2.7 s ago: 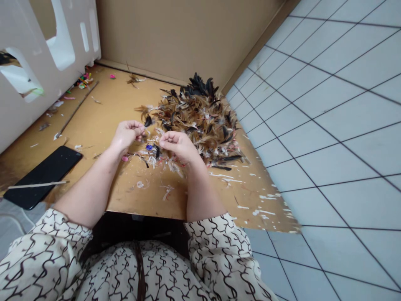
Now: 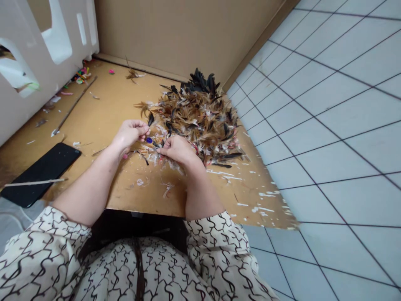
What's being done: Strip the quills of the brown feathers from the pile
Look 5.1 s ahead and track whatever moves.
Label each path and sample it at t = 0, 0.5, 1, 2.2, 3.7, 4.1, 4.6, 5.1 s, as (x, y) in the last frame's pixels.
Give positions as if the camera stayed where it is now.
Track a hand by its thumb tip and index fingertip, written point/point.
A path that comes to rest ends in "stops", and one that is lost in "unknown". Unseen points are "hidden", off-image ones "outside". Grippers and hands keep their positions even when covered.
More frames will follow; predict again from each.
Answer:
narrow dark feather: (157, 148) (161, 131) (159, 133) (159, 130) hidden hidden hidden hidden
left hand: (150, 129)/(148, 130) (151, 129)/(149, 130) (151, 128)/(148, 128) (157, 133)/(153, 133) (147, 124)/(144, 123) (151, 128)/(149, 127) (154, 132)/(153, 131) (154, 133)/(153, 132)
right hand: (158, 151)/(166, 153) (163, 135)/(164, 137) (159, 135)/(163, 135) (158, 133)/(162, 133) (154, 136)/(157, 139) (157, 129)/(162, 135) (155, 131)/(158, 131) (157, 130)/(160, 132)

